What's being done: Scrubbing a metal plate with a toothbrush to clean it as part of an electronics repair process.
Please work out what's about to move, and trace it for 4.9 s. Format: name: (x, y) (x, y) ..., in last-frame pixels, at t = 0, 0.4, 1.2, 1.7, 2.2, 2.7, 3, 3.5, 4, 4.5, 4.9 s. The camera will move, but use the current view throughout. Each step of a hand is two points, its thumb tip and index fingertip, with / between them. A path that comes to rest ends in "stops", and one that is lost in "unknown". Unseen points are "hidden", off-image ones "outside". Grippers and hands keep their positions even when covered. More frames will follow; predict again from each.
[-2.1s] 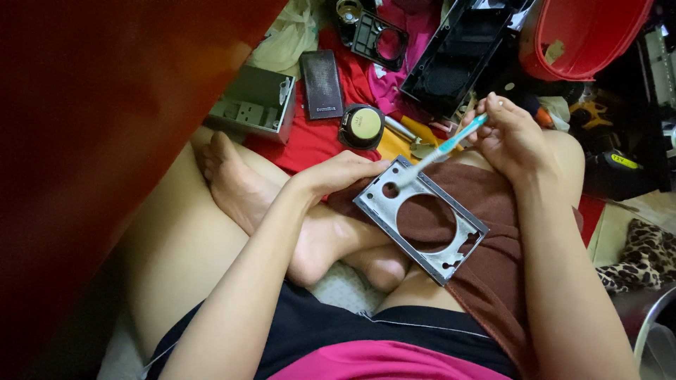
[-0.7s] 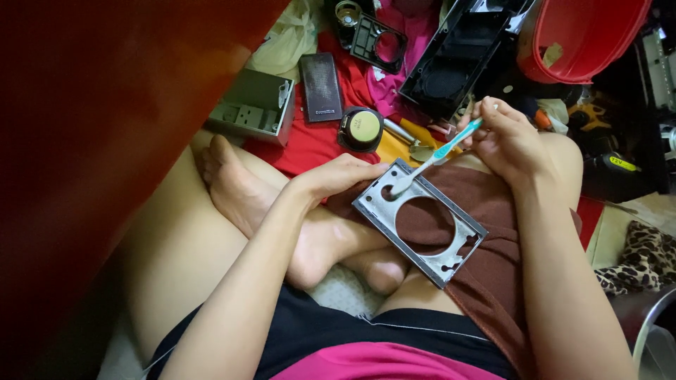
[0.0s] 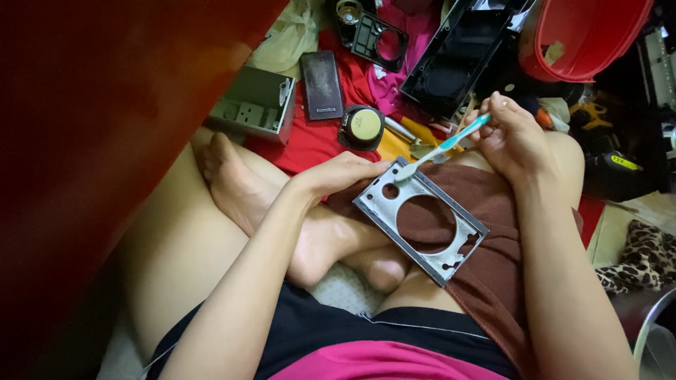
teal and white toothbrush: (441, 149) (442, 139) (460, 151) (475, 165) (426, 162) (430, 158) (415, 177) (435, 150) (420, 167) (425, 158) (426, 164)
left hand: (388, 165)/(384, 181) (387, 167)/(383, 181) (388, 167)/(385, 181) (388, 166)/(384, 179) (377, 159)/(366, 190) (368, 151)/(360, 181) (385, 167)/(365, 190) (397, 168)/(380, 186) (392, 171)/(378, 184) stops
right hand: (494, 91)/(485, 104) (500, 87)/(491, 101) (507, 86)/(494, 101) (502, 88)/(488, 102) (477, 133)/(459, 127) (485, 123)/(468, 117) (456, 148)/(441, 144) (476, 115)/(475, 119) (466, 127)/(451, 136) (472, 112)/(461, 126) (473, 118)/(466, 136)

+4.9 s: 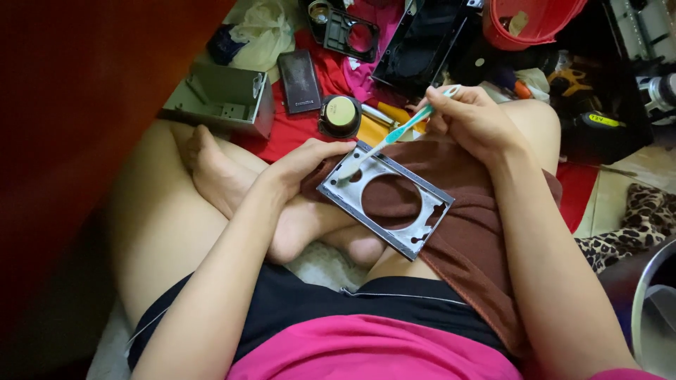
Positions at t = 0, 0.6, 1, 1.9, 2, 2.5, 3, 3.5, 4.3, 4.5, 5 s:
teal and white toothbrush: (394, 136) (385, 142) (390, 141) (385, 147) (393, 150) (374, 140) (383, 152) (401, 129) (395, 129) (395, 134) (401, 136)
right hand: (433, 86)/(429, 104) (414, 98)/(423, 122) (415, 96)/(421, 118) (417, 99)/(421, 118) (420, 99)/(425, 118) (417, 106)/(404, 111) (415, 111)/(406, 119) (436, 84)/(435, 93) (432, 86)/(422, 98) (429, 89)/(424, 99) (431, 88)/(428, 99)

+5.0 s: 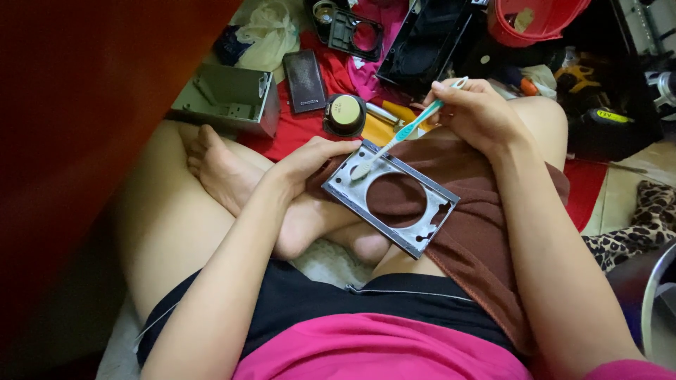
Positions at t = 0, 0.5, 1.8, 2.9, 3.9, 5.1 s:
teal and white toothbrush: (405, 133) (415, 127) (409, 124) (418, 118) (417, 121) (403, 130)
right hand: (434, 85)/(432, 95) (450, 78)/(442, 86) (448, 71)/(438, 88) (455, 71)/(450, 84) (454, 72)/(448, 86) (433, 83)/(434, 95)

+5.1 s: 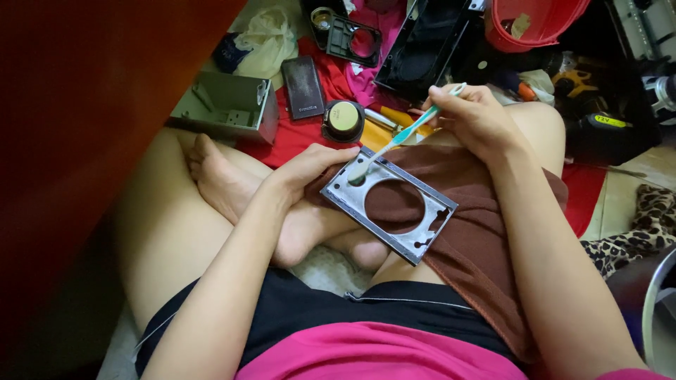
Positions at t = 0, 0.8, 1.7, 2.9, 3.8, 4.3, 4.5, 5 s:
teal and white toothbrush: (402, 136) (401, 142) (413, 130) (422, 125) (458, 130) (452, 111) (478, 135) (480, 140)
metal plate with round cutouts: (390, 205) (388, 205) (389, 204) (387, 198) (402, 213) (395, 188) stops
left hand: (358, 154)/(352, 166) (363, 150)/(356, 163) (364, 151)/(356, 163) (334, 139)/(336, 152) (356, 168)/(364, 162) (347, 152)/(350, 144) (348, 152)/(353, 150) (349, 152)/(353, 152)
right hand: (432, 89)/(433, 101) (432, 94)/(431, 103) (443, 82)/(443, 95) (450, 79)/(455, 91) (482, 62)/(477, 87) (500, 57)/(492, 76) (493, 63)/(493, 89) (496, 58)/(498, 95)

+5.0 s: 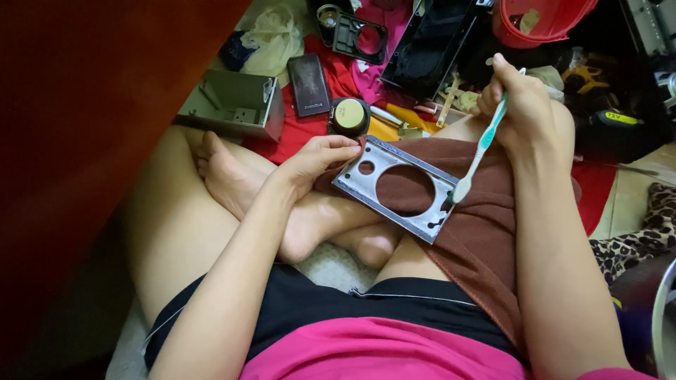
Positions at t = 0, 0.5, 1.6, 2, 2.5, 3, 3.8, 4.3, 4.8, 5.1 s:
teal and white toothbrush: (487, 139) (456, 164) (405, 137) (417, 134) (404, 133) (414, 130) (438, 130) (458, 134) (407, 136) (412, 125)
right hand: (503, 56)/(505, 94) (460, 78)/(462, 122) (441, 97)/(443, 100) (453, 82)/(454, 91) (445, 88)/(443, 94) (454, 81)/(454, 87) (468, 77)/(473, 86) (487, 71)/(493, 81) (449, 84)/(441, 94) (456, 76)/(453, 88)

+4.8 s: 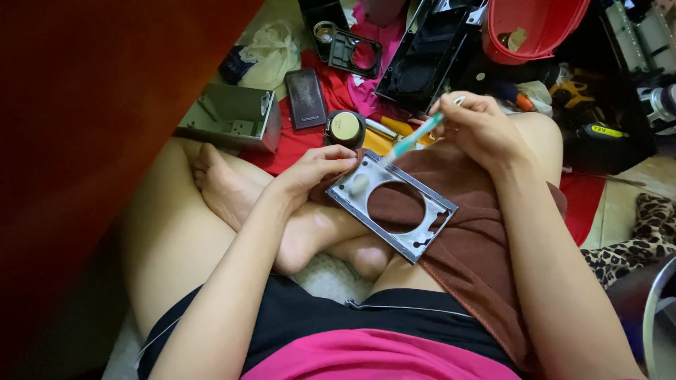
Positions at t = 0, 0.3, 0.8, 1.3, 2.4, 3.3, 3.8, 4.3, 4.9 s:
teal and white toothbrush: (402, 147) (407, 136) (409, 139) (400, 138) (418, 126) (401, 143) (405, 144) (399, 152) (423, 133)
right hand: (442, 97)/(435, 106) (449, 89)/(446, 101) (449, 91)/(449, 101) (442, 92)/(439, 103) (462, 81)/(455, 95) (446, 94)/(437, 105) (444, 94)/(441, 103) (438, 99)/(432, 111) (462, 82)/(462, 91)

